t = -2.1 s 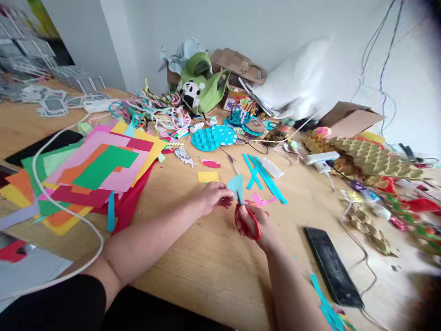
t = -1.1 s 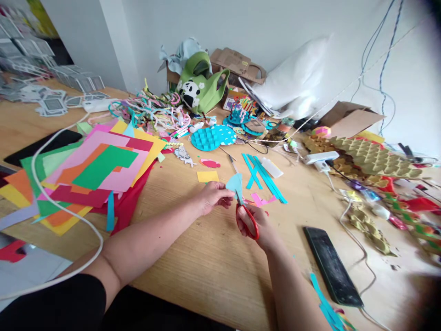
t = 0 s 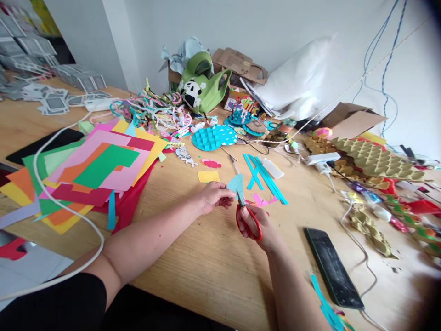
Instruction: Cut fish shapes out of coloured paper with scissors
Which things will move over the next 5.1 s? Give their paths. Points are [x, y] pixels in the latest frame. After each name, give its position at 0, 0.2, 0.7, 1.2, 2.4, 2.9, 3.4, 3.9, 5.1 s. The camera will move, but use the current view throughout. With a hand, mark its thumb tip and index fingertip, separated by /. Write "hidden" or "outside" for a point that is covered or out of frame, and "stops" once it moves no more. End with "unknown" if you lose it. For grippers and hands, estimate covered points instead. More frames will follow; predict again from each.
right hand: [237, 209]/[242, 226] [239, 208]/[243, 227] [238, 209]/[244, 226] [237, 209]/[243, 225] [238, 208]/[242, 225] [238, 209]/[244, 224] [239, 208]/[244, 225] [243, 206]/[244, 227] [249, 201]/[244, 224]

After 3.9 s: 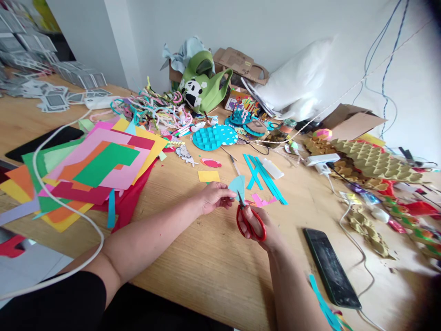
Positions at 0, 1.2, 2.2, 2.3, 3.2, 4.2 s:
light blue paper fish cutout: [237, 186] [236, 192] [236, 199] [236, 199] [236, 203] [236, 204]

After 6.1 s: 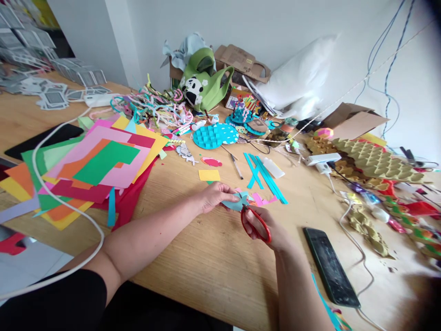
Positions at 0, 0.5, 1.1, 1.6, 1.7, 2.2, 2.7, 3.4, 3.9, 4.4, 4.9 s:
right hand: [245, 210]/[249, 227] [245, 210]/[249, 226] [245, 212]/[249, 225] [244, 215]/[247, 226] [245, 215]/[248, 226] [244, 219]/[247, 227] [244, 215]/[248, 226] stops

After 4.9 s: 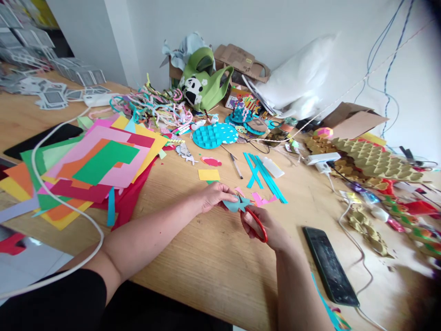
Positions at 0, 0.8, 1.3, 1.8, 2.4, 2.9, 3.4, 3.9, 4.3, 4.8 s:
light blue paper fish cutout: [236, 204] [236, 205] [236, 201] [235, 196] [234, 195] [233, 195] [232, 196] [232, 196] [232, 195] [231, 193]
right hand: [243, 214]/[248, 226] [243, 215]/[249, 226] [241, 211]/[248, 224] [238, 208]/[244, 221] [238, 208]/[243, 221] [239, 209]/[242, 221] [239, 210]/[244, 221] [238, 210]/[244, 222] [240, 210]/[244, 222] [235, 208]/[241, 218]

